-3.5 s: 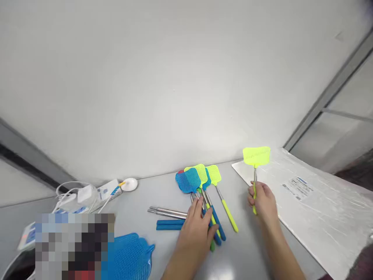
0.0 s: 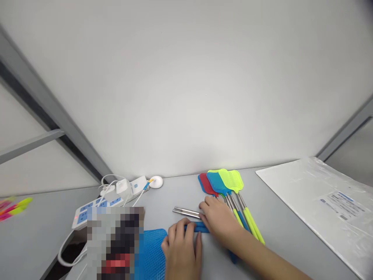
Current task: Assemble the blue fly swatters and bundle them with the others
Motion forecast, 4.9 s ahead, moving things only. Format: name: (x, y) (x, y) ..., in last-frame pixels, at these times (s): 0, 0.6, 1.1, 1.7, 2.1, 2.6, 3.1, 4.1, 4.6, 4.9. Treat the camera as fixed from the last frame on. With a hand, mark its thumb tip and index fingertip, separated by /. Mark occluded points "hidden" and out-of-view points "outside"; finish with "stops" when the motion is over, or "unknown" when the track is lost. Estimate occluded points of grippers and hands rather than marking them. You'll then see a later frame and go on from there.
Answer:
telescopic metal rod: (188, 214) (221, 192) (247, 266) outside outside outside outside outside hidden outside
blue handle grip: (200, 229) (197, 236) (190, 267) hidden outside outside outside outside hidden outside
left hand: (195, 234)/(198, 226) (194, 245)/(196, 232) (187, 272)/(183, 249) outside outside outside outside outside outside outside
right hand: (204, 212)/(204, 215) (228, 205)/(229, 200) (252, 276)/(250, 266) outside outside outside outside/(271, 276) outside outside outside

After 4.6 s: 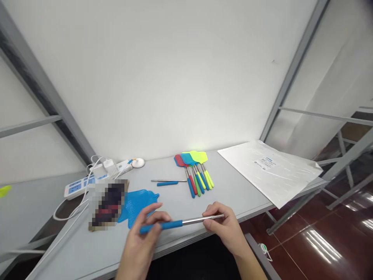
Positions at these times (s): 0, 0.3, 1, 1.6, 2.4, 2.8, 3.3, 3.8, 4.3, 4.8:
telescopic metal rod: (202, 219) (180, 227) (182, 194) (169, 196) (121, 199) (137, 203) (188, 211) (198, 211) (205, 215) (201, 224)
blue handle grip: (161, 226) (145, 232) (166, 197) (155, 200) (115, 224) (119, 236) (165, 236) (174, 234) (185, 238) (180, 246)
blue mesh swatter head: (139, 206) (139, 206) (139, 206) (139, 206) (137, 214) (179, 202) (221, 178) (228, 180) (238, 183) (238, 191)
left hand: (160, 219)/(160, 207) (132, 213)/(136, 209) (156, 184)/(161, 191) (156, 191)/(159, 198) (112, 227)/(125, 225) (127, 224)/(133, 231) (175, 230)/(176, 237) (184, 228)/(182, 243) (192, 231)/(196, 243) (191, 241)/(189, 255)
right hand: (204, 221)/(204, 218) (184, 232)/(184, 226) (186, 196)/(184, 199) (173, 195)/(170, 193) (139, 232)/(138, 194) (178, 201)/(181, 201) (222, 185)/(219, 186) (227, 189)/(223, 185) (236, 191)/(231, 187) (232, 202)/(231, 216)

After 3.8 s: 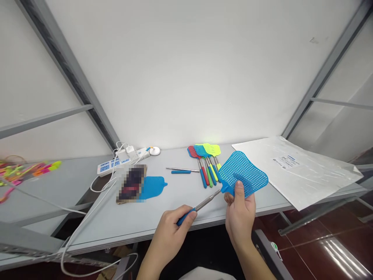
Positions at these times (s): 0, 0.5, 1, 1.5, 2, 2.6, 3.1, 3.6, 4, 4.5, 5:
telescopic metal rod: (208, 200) (215, 205) (211, 212) (213, 212) (204, 214) (206, 202) (211, 200) (205, 199) (216, 197) (229, 174) (249, 173)
blue handle grip: (185, 217) (195, 222) (191, 227) (195, 223) (161, 227) (117, 222) (138, 219) (69, 220) (96, 216) (135, 206) (166, 198)
blue mesh swatter head: (242, 174) (252, 177) (251, 184) (251, 182) (244, 205) (296, 186) (290, 187) (335, 194) (334, 186) (280, 142) (289, 139)
left hand: (195, 213)/(192, 225) (202, 216)/(205, 228) (201, 226)/(198, 236) (200, 230)/(204, 227) (190, 221)/(194, 214) (154, 206)/(165, 204) (174, 201)/(186, 208) (109, 201)/(119, 211) (141, 201)/(152, 205) unknown
right hand: (240, 183)/(236, 179) (249, 185)/(245, 181) (244, 196)/(242, 208) (230, 200)/(232, 212) (217, 207)/(215, 211) (271, 184)/(269, 189) (230, 194)/(219, 197) (282, 184)/(274, 188) (255, 185)/(247, 185) (224, 170)/(217, 177) (249, 167)/(244, 170)

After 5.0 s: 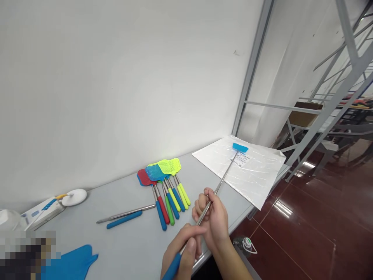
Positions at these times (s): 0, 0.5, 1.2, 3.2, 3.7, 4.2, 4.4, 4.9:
telescopic metal rod: (213, 198) (255, 239) (253, 259) outside outside outside outside outside
blue mesh swatter head: (240, 148) outside outside (240, 196) (243, 212) (250, 211) (260, 216) (260, 236)
right hand: (211, 190)/(207, 196) (227, 223)/(220, 227) (215, 242)/(201, 259) (173, 244)/(164, 242) (178, 245)/(175, 246) (196, 234)/(191, 233) (231, 208)/(221, 216) (227, 218)/(210, 218)

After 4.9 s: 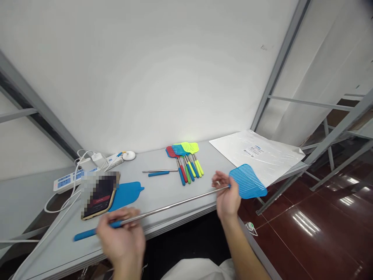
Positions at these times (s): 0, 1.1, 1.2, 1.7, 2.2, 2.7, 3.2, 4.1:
telescopic metal rod: (177, 204) (195, 197) (202, 189) (197, 153) (188, 160) stops
blue handle grip: (96, 231) (172, 210) (187, 203) (196, 169) (193, 171) stops
blue mesh swatter head: (247, 182) (228, 181) (229, 167) (199, 129) (183, 149) stops
telescopic metal rod: (160, 170) (160, 170) (160, 170) (160, 170) (160, 170) (149, 176) (152, 174) (158, 189)
blue handle grip: (159, 173) (159, 173) (159, 173) (159, 173) (159, 173) (153, 178) (156, 180) (150, 198)
left hand: (118, 210)/(126, 220) (166, 201)/(169, 203) (176, 204)/(179, 202) (176, 208)/(182, 201) (154, 206)/(159, 203) (153, 208)/(158, 206) (144, 205)/(145, 194) (148, 198)/(154, 191)
right hand: (228, 177)/(216, 174) (184, 197)/(180, 187) (182, 199)/(176, 193) (190, 169)/(190, 166) (189, 168)/(192, 163) (152, 180)/(152, 173) (152, 183)/(149, 182) (150, 199)/(149, 190)

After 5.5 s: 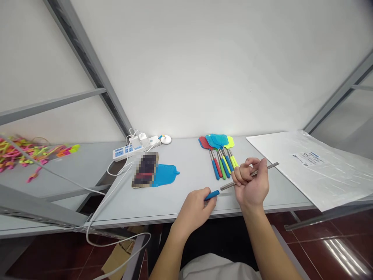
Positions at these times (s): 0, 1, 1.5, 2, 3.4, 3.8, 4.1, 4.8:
telescopic metal rod: (250, 175) (206, 176) (199, 169) (194, 160) (196, 170) (189, 169) (205, 165) (209, 179)
blue handle grip: (211, 195) (197, 192) (190, 185) (192, 180) (196, 188) (192, 191) (202, 182) (230, 192)
blue mesh swatter head: (166, 175) (166, 175) (166, 175) (166, 175) (166, 175) (166, 175) (163, 175) (186, 177)
left hand: (214, 197)/(209, 206) (204, 188)/(209, 190) (190, 184)/(181, 168) (195, 163)/(200, 169) (196, 173)/(200, 177) (190, 172)/(196, 176) (182, 177)/(180, 168) (189, 183)/(179, 168)
right hand: (265, 159)/(249, 167) (193, 172)/(187, 179) (187, 169)/(183, 171) unknown

